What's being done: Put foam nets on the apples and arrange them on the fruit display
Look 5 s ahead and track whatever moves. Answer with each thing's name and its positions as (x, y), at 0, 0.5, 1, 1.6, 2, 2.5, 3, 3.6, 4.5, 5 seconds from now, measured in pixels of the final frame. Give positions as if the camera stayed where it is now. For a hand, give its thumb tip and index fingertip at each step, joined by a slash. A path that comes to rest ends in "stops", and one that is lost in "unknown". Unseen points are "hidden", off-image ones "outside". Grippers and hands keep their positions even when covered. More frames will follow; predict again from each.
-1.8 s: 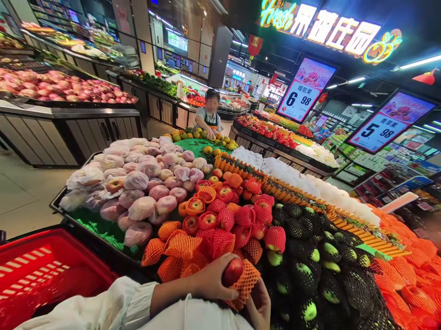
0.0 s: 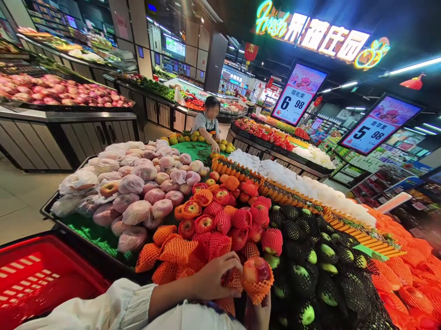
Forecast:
red apple: (246, 272) (254, 273) (255, 275) (252, 278) (245, 278) (244, 279) (241, 282) (236, 285) (239, 196) (243, 201)
orange foam net: (248, 280) (256, 284) (255, 284) (251, 287) (247, 288) (244, 287) (241, 281) (235, 280) (240, 197) (244, 202)
left hand: (242, 300)/(241, 280) (243, 295)/(237, 294) (243, 305)/(237, 282) (239, 287)/(233, 284) (238, 304)/(232, 295) (237, 281)/(231, 283) (238, 268)/(231, 270) (237, 306)/(240, 278) (249, 193)/(242, 195) (240, 209)/(248, 197)

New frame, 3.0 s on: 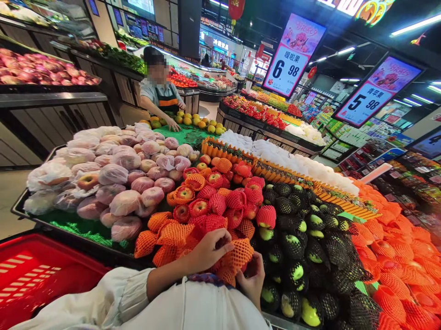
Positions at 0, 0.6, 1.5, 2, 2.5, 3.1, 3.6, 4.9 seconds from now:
red apple: (238, 256) (234, 259) (233, 178) (237, 182) hidden hidden hidden hidden
orange foam net: (238, 255) (233, 254) (233, 179) (238, 183) hidden hidden hidden hidden
left hand: (234, 245)/(229, 247) (235, 276)/(238, 252) (242, 174)/(236, 177) (234, 190)/(242, 179) (232, 176)/(241, 175) (206, 167)/(204, 164) (206, 168)/(200, 166) unknown
right hand: (236, 267)/(248, 255) (230, 279)/(245, 251) (240, 258)/(242, 254) unknown

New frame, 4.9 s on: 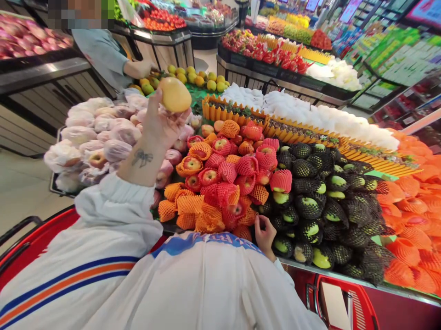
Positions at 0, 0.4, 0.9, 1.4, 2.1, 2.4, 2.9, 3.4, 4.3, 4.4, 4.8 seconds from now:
yellow-red apple: hidden (193, 189) (208, 201) (229, 211) (225, 214) (228, 214) (232, 206) (237, 219) (244, 222) stops
orange foam net: hidden hidden hidden hidden hidden (245, 231) (229, 245) (247, 239) (245, 227) (250, 228) (247, 221)
right hand: (257, 218)/(256, 218) (247, 222)/(244, 219) (220, 235)/(217, 230) (230, 229)/(231, 226) (232, 232)/(234, 231) (261, 226)/(261, 228) (236, 240)/(239, 237) (254, 220)/(255, 221) (242, 231)/(246, 211) (248, 224)/(249, 211) (251, 228)/(251, 212)

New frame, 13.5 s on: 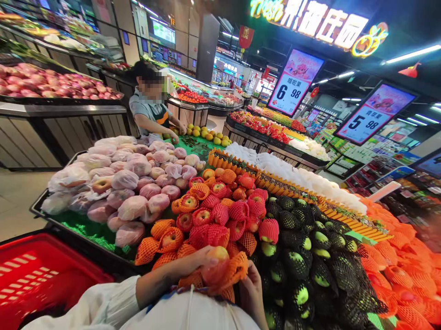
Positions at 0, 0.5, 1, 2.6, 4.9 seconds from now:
red-yellow apple: (216, 259) (217, 254) (223, 275) (231, 270) (226, 246)
orange foam net: (233, 272) (228, 288) (227, 292) (228, 272) (224, 246)
left hand: (220, 262)/(223, 262) (215, 243)/(224, 260) (228, 266)/(224, 277) (231, 254)/(229, 255) (224, 259)/(226, 226)
right hand: (243, 276)/(241, 269) (240, 279)/(235, 276) (235, 277)/(234, 279) (234, 270)/(227, 259) unknown

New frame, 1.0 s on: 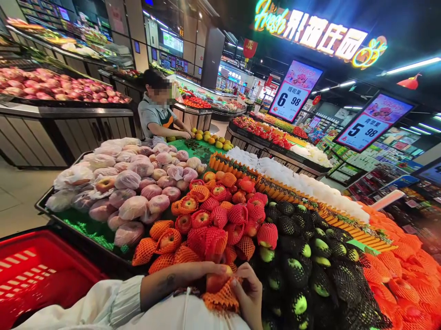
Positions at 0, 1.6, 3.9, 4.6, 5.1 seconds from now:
red-yellow apple: (219, 279) (228, 274) (224, 248) (202, 168) (213, 166)
orange foam net: (223, 296) (225, 276) (221, 249) (202, 166) (213, 165)
left hand: (225, 270)/(220, 281) (229, 257)/(226, 259) (221, 261)/(224, 228) (207, 170)/(194, 160) (218, 170)/(207, 162)
right hand: (231, 281)/(230, 284) (231, 274)/(224, 263) unknown

